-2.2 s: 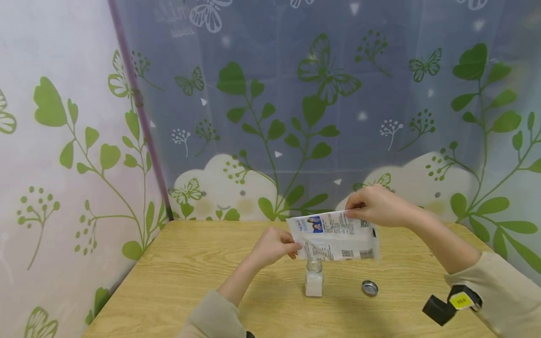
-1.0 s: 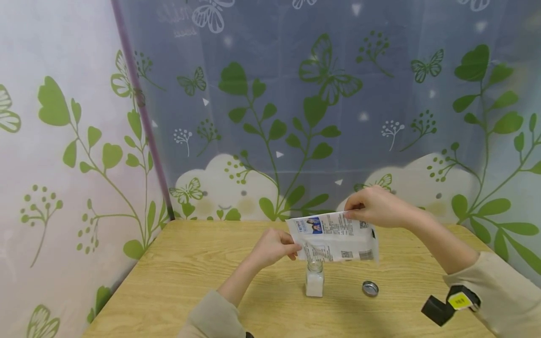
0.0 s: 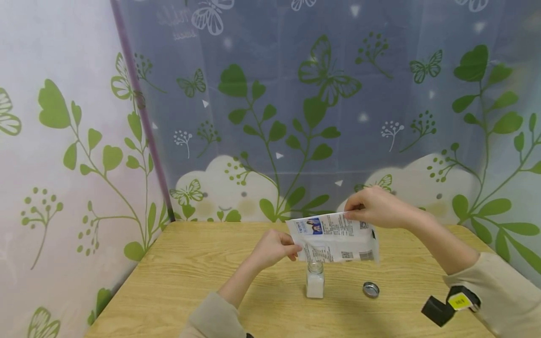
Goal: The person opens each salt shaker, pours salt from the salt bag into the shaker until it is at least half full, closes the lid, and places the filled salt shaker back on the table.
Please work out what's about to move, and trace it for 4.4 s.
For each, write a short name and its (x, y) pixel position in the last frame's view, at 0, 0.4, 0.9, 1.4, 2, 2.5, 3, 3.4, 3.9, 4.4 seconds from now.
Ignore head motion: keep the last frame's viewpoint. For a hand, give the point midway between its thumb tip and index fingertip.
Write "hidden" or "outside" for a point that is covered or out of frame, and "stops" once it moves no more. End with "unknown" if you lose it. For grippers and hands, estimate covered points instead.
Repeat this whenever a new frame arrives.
white printed salt bag: (333, 238) (333, 238) (333, 237) (333, 237) (332, 238) (332, 238) (337, 240) (342, 242) (348, 248) (354, 250)
left hand: (299, 247) (298, 247) (298, 247) (298, 247) (298, 248) (298, 248) (300, 247) (301, 246) (306, 242) (313, 239)
right hand: (341, 215) (342, 215) (341, 215) (340, 215) (341, 215) (341, 215) (348, 218) (355, 222) (365, 230) (371, 235)

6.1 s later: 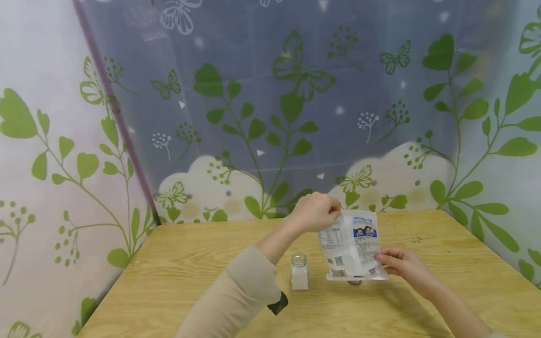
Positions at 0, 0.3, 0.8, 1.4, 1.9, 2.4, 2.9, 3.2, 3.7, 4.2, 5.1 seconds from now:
white printed salt bag: (352, 246) (344, 233) (303, 204) (226, 203) (195, 219) (191, 235) (191, 239) stops
left hand: (336, 212) (330, 198) (290, 174) (223, 170) (193, 188) (188, 207) (186, 215) (186, 216) (181, 223) (178, 221) (205, 209)
right hand: (368, 252) (358, 241) (324, 219) (258, 220) (227, 229) (218, 245) (214, 250) (215, 249) (215, 255) (216, 253) (221, 233)

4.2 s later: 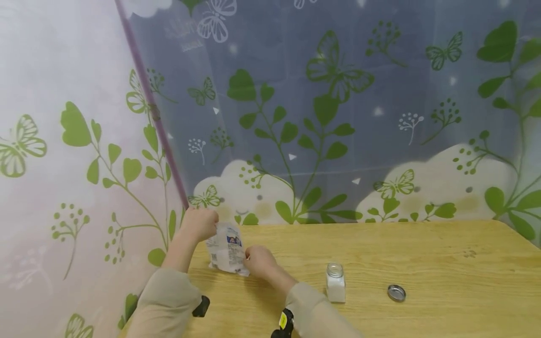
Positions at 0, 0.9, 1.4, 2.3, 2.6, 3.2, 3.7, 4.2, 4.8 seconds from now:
round metal shaker lid: (396, 293) (396, 293) (396, 293) (396, 293) (396, 293) (396, 293) (395, 290) (392, 283) (370, 267)
left hand: (212, 224) (238, 213) (258, 211) (307, 249) (319, 261) (333, 272) (335, 277) (333, 278) (335, 274)
right hand: (248, 257) (253, 237) (279, 229) (358, 242) (372, 257) (381, 281) (381, 285) (380, 280) (359, 263)

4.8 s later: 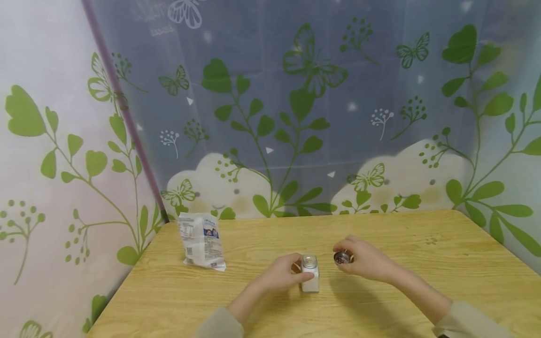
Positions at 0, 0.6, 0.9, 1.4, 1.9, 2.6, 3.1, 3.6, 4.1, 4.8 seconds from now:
round metal shaker lid: (342, 257) (323, 254) (319, 252) (312, 257) stops
right hand: (332, 254) (314, 252) (311, 250) (307, 255) stops

